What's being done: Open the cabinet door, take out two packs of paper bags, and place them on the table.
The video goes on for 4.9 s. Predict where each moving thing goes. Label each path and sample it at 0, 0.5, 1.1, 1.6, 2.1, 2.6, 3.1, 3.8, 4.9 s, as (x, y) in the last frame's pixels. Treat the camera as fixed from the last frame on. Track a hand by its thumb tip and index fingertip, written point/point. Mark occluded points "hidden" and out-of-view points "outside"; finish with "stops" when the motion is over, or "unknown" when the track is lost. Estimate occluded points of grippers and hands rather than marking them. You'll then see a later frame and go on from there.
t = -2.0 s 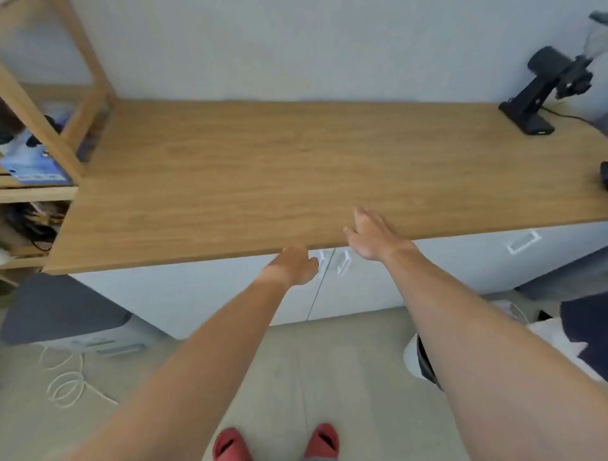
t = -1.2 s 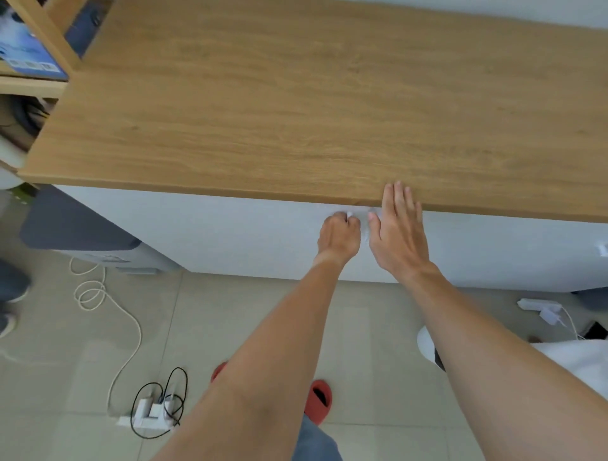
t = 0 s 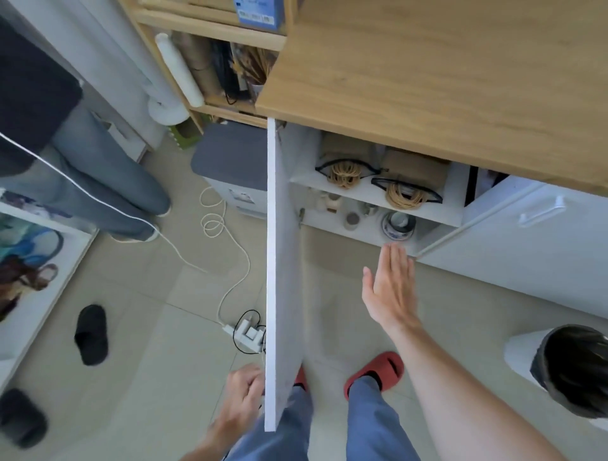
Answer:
white cabinet door: (283, 271) (239, 269) (231, 221) stops
smaller striped plastic pack of paper bags: (348, 160) (348, 160) (348, 160) (348, 160) (341, 156) (339, 191) (349, 194) (378, 67) (389, 33)
left hand: (259, 375)/(249, 389) (159, 331)/(164, 344) (308, 220)/(307, 211) (337, 157)/(324, 149) (332, 156)/(318, 158) (328, 193)/(318, 186) (329, 208)/(309, 179) (353, 78)/(338, 61) (346, 171)/(352, 179)
right hand: (369, 272)/(389, 249) (345, 266)/(366, 244) (346, 239)/(362, 217) (359, 179)/(373, 165) (339, 158)/(365, 157) (335, 207)/(370, 193) (351, 233)/(394, 197) (378, 103)/(422, 66) (396, 177)/(404, 169)

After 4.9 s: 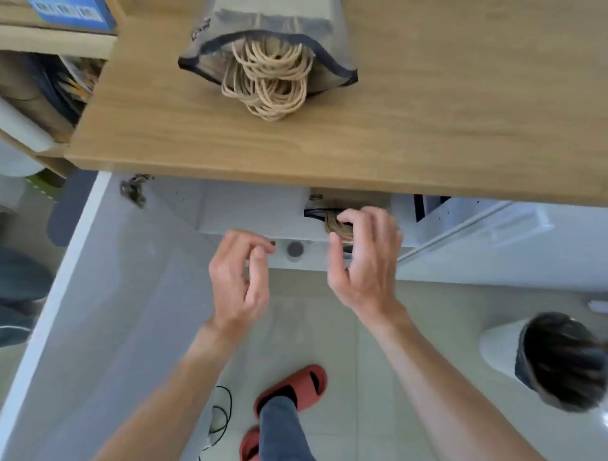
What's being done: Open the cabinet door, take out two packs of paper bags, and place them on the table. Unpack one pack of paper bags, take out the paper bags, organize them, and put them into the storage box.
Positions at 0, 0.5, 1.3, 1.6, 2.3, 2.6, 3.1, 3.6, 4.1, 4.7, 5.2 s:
smaller striped plastic pack of paper bags: (271, 33) (271, 33) (271, 33) (271, 33) (271, 33) (271, 33) (271, 33) (271, 33) (271, 33) outside outside
larger striped plastic pack of paper bags: (344, 202) (344, 202) (341, 243) (359, 323) (528, 236) (517, 62) (478, 39) (473, 45) stops
left hand: (253, 240)/(268, 247) (322, 203)/(308, 187) (312, 247)/(297, 232) (315, 336)/(294, 298) (441, 294)/(398, 214) (457, 84)/(409, 75) (444, 36)/(400, 56) (447, 57)/(411, 49) (304, 80)/(285, 58) (265, 43)/(251, 40) (259, 24)/(242, 42)
right hand: (334, 232)/(342, 216) (351, 212)/(374, 193) (341, 257)/(373, 242) (359, 351)/(400, 326) (517, 307)/outside (531, 92)/(599, 60) (491, 52)/(537, 35) (509, 58)/(561, 36) (359, 96)/(348, 76) (304, 58)/(309, 8) (304, 48)/(307, 2)

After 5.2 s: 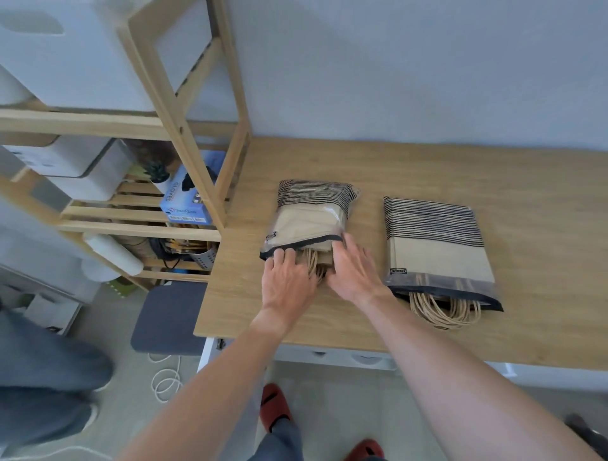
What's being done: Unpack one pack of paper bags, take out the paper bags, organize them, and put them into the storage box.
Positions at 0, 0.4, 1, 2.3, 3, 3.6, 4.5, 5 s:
smaller striped plastic pack of paper bags: (309, 221) (307, 224) (304, 225) (298, 218) (298, 215) (307, 230) (303, 223) (303, 223)
stack of brown paper bags with handles: hidden (310, 265) (311, 265) (303, 263) (296, 255) (307, 304) (340, 309) (347, 297)
left hand: (309, 269)/(298, 270) (314, 282)/(298, 288) (319, 294)/(303, 294) (292, 263)/(275, 239) (263, 238)/(261, 222) (299, 261)/(264, 241) (330, 294)/(313, 292) (359, 305)/(334, 258)
right hand: (333, 273)/(334, 246) (319, 280)/(326, 241) (337, 268)/(334, 262) (328, 246)/(326, 246) (314, 251)/(314, 248) (323, 318)/(311, 296) (366, 371)/(341, 321) (354, 249)/(349, 253)

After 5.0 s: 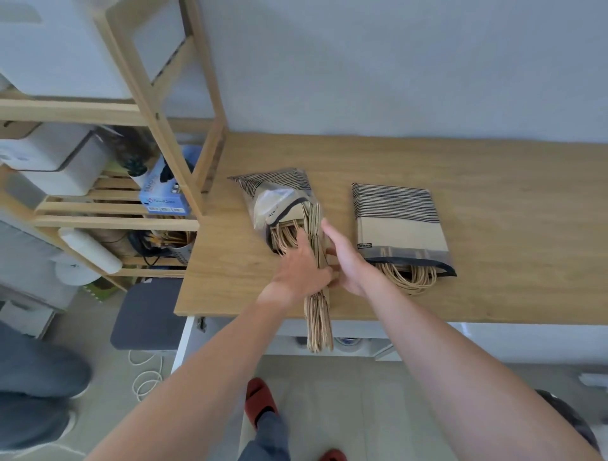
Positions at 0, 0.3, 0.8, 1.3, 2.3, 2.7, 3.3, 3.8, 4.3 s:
stack of brown paper bags with handles: (316, 266) (314, 275) (326, 280) (319, 288) (317, 283) (312, 275) (314, 280) (316, 272) (319, 271)
left hand: (327, 272)/(305, 232) (316, 262)/(312, 244) (329, 263)/(327, 260) (311, 271)/(312, 259) (306, 257)/(311, 244) (270, 256)/(280, 245) (309, 251)/(304, 230) (307, 251)/(301, 229) (327, 250)/(317, 233)
right hand: (319, 218)/(318, 229) (298, 239)/(319, 228) (319, 242)/(324, 242) (320, 239)/(321, 239) (305, 237)/(313, 238) (323, 236)/(327, 238) (304, 237)/(317, 235) (328, 223)/(328, 228) (322, 243)/(327, 239)

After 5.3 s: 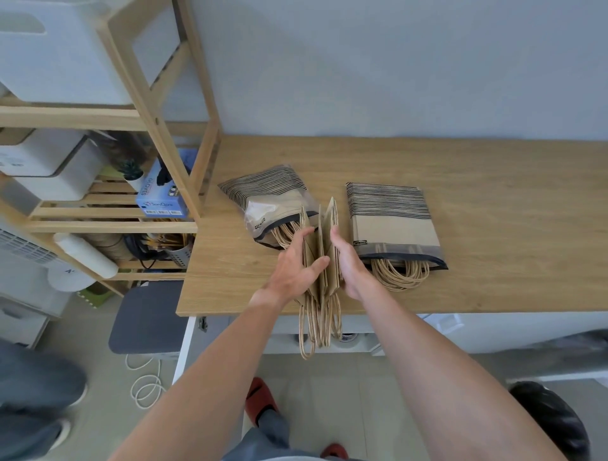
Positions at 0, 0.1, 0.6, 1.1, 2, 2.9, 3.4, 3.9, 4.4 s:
stack of brown paper bags with handles: (321, 261) (321, 261) (321, 259) (324, 257) (343, 242) (312, 249) (305, 256) (312, 183) outside
left hand: (327, 257)/(314, 227) (317, 258)/(313, 225) (332, 257)/(311, 221) (337, 255)/(315, 222) (294, 285)/(290, 235) (316, 255)/(283, 209) (291, 255)/(292, 239) (296, 186)/(300, 166) outside
right hand: (334, 225)/(332, 233) (335, 225)/(333, 233) (334, 224)/(332, 235) (341, 221)/(335, 234) (353, 236)/(349, 238) (362, 213)/(332, 224) (331, 253)/(323, 244) (329, 184)/(326, 171) outside

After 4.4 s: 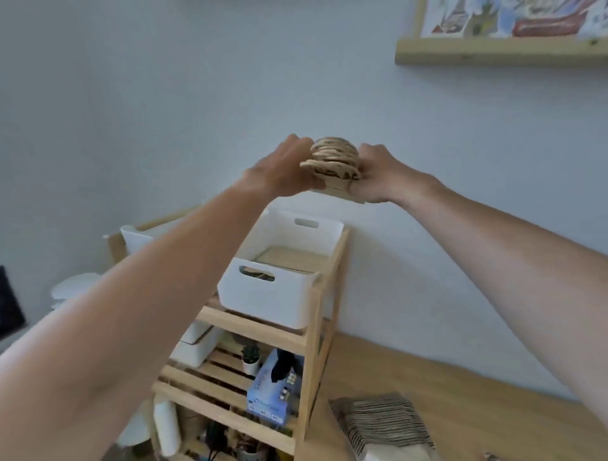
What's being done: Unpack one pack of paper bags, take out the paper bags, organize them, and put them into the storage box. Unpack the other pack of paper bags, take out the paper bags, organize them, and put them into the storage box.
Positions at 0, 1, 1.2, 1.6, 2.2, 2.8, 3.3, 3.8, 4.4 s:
stack of brown paper bags with handles: (334, 179) (199, 238) (200, 239) (200, 239) (200, 239) hidden hidden hidden hidden
left hand: (327, 183)/(316, 171) (159, 228)/(168, 220) (161, 225)/(171, 218) (181, 216)/(176, 209) (328, 233)/(321, 224) outside/(567, 453) outside outside outside
right hand: (340, 184)/(353, 187) (207, 260)/(210, 242) (209, 260)/(208, 233) (203, 222)/(213, 207) (352, 235)/(366, 224) outside outside outside outside

